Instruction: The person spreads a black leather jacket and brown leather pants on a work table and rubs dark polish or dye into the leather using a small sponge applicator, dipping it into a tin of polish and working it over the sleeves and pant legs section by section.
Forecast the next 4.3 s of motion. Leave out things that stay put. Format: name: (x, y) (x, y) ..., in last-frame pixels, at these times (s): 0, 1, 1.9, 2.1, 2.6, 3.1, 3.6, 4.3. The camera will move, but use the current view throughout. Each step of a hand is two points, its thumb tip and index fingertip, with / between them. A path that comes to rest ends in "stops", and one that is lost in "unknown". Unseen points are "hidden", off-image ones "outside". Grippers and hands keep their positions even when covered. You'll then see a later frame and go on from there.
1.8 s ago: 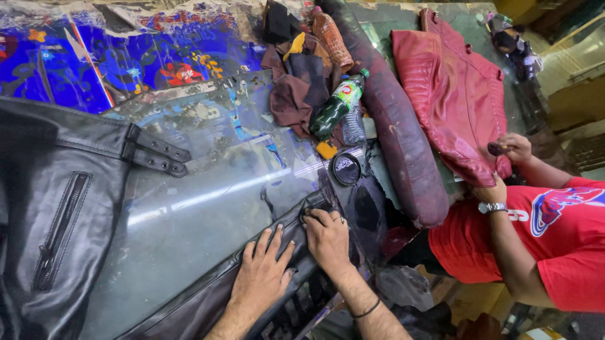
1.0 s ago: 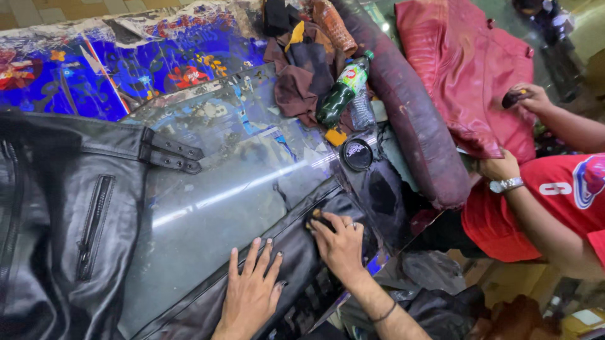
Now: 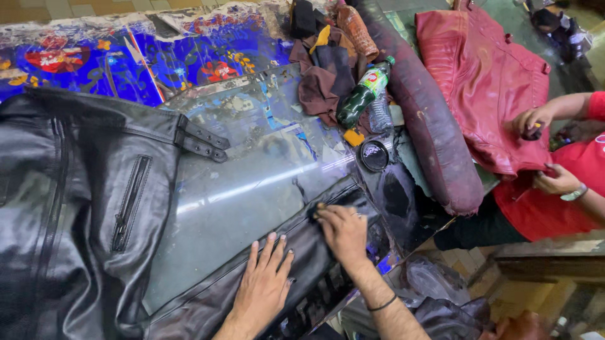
small yellow sponge stained black: (316, 212) (296, 227) (291, 223) (301, 211) (309, 211) (258, 251) (338, 186) (360, 159)
left hand: (290, 283)/(290, 252) (273, 292)/(265, 261) (249, 295)/(240, 265) (249, 293)/(240, 264) (258, 292)/(248, 262) (256, 293)/(238, 254) (242, 291)/(222, 254) (206, 297)/(184, 273)
right hand: (320, 220)/(319, 212) (296, 239)/(295, 231) (298, 230)/(297, 222) (300, 220)/(300, 213) (303, 225)/(303, 217) (265, 264)/(261, 253) (337, 203)/(336, 194) (357, 173)/(359, 162)

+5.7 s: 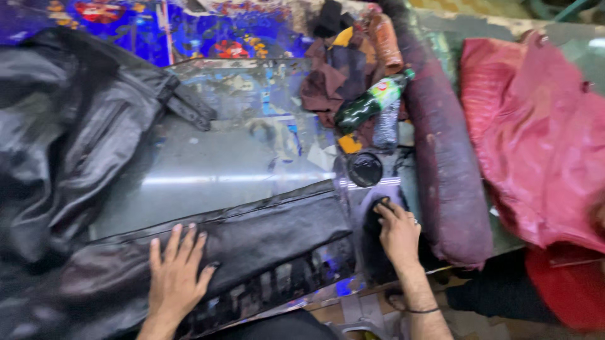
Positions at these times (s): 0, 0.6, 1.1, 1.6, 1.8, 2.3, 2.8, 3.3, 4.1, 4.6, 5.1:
small yellow sponge stained black: (382, 205) (377, 216) (307, 219) (340, 216) (314, 254) (386, 209) (370, 213) (307, 215) (318, 210) (346, 204) (389, 177)
left hand: (214, 266)/(201, 234) (232, 277)/(230, 239) (268, 273)/(264, 234) (270, 275)/(261, 230) (267, 280)/(260, 234) (259, 279)/(253, 234) (259, 279)/(252, 235) (246, 278)/(237, 233) (215, 291)/(207, 241) (199, 299)/(193, 252) (145, 290)/(132, 256)
right hand: (392, 218)/(391, 206) (375, 233)/(379, 221) (317, 230)/(308, 223) (336, 233)/(331, 223) (323, 267)/(312, 261) (379, 223)/(375, 213) (372, 226)/(364, 220) (311, 229)/(304, 221) (317, 224)/(313, 213) (351, 222)/(346, 209) (388, 188)/(389, 178)

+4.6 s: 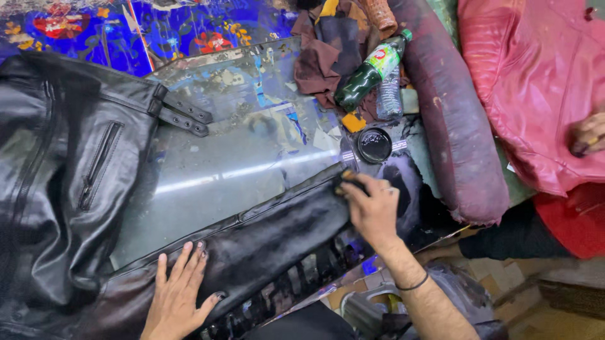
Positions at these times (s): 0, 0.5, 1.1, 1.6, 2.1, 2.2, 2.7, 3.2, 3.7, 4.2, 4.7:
small yellow sponge stained black: (345, 179) (384, 144) (408, 180) (415, 187) (323, 217) (288, 241) (334, 214) (346, 217) (280, 227) (300, 244) (329, 230)
left hand: (218, 297)/(202, 254) (164, 296)/(144, 268) (174, 288)/(167, 260) (198, 264)/(205, 247) (249, 286)/(245, 250) (255, 290)/(249, 254) (264, 298)/(259, 262) (254, 293)/(261, 268) (240, 290)/(237, 256) (246, 293)/(238, 252) (236, 282)/(227, 243)
right hand: (353, 196)/(347, 185) (386, 156)/(385, 145) (415, 188)/(412, 181) (408, 199)/(416, 185) (317, 237)/(312, 226) (298, 250)/(293, 240) (327, 230)/(324, 222) (343, 234)/(338, 222) (280, 250)/(271, 242) (314, 250)/(305, 247) (332, 247)/(323, 241)

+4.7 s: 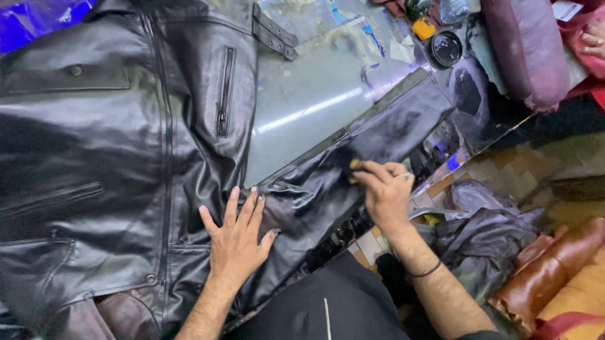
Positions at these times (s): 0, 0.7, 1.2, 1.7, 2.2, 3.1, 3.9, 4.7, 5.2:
small yellow sponge stained black: (354, 169) (299, 218) (306, 189) (314, 204) (334, 143) (322, 168) (359, 133) (428, 110) (355, 174)
left hand: (275, 233)/(259, 199) (262, 230)/(247, 194) (264, 227)/(249, 193) (269, 230)/(254, 194) (268, 228)/(253, 193) (244, 242)/(229, 207) (197, 262)/(178, 235) (193, 268)/(176, 242) (174, 218)/(175, 205)
right hand: (360, 185)/(350, 180) (318, 216)/(312, 213) (323, 201)/(313, 198) (334, 208)/(325, 209) (332, 160)/(321, 156) (344, 172)/(336, 174) (364, 152)/(356, 143) (434, 120)/(429, 115) (366, 179)/(360, 163)

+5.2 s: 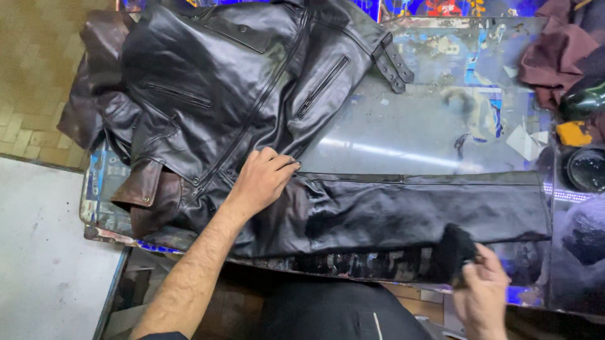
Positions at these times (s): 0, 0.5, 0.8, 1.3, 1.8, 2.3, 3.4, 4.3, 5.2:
small yellow sponge stained black: (456, 251) (369, 200) (388, 201) (410, 200) (394, 206) (427, 217) (376, 199) (369, 195) (349, 220)
left hand: (286, 177)/(293, 168) (321, 183)/(327, 171) (346, 194)/(351, 183) (356, 193)/(364, 183) (334, 213)/(344, 183) (346, 203)/(361, 191) (335, 211)/(342, 184) (330, 207)/(342, 184) (319, 211)/(336, 188)
right hand: (465, 265)/(470, 245) (373, 219)/(373, 207) (397, 215)/(392, 205) (414, 216)/(408, 208) (399, 226)/(394, 213) (419, 232)/(419, 220) (380, 215)/(377, 206) (361, 206)/(362, 199) (349, 236)/(351, 225)

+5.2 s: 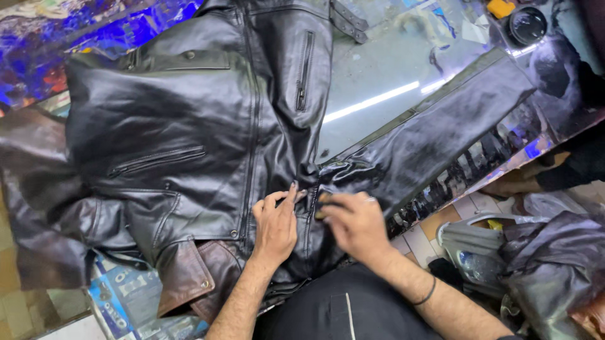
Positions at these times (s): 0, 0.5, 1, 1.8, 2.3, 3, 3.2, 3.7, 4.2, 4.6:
small yellow sponge stained black: (323, 203) (318, 196) (331, 210) (325, 213) (324, 218) (335, 229) (353, 209) (318, 248) (330, 244) (321, 188)
left hand: (293, 213)/(295, 184) (300, 212)/(296, 179) (304, 227)/(299, 198) (307, 228)/(293, 194) (306, 225)/(299, 195) (301, 224)/(297, 193) (303, 232)/(301, 204) (297, 242)/(295, 215) stops
right hand: (332, 216)/(328, 206) (323, 213)/(318, 207) (336, 223)/(333, 214) (332, 218)/(327, 211) (331, 232)/(324, 226) (352, 237)/(343, 232) (362, 226)/(357, 213) (334, 253)/(321, 250) (349, 250)/(335, 249) (335, 199)/(321, 194)

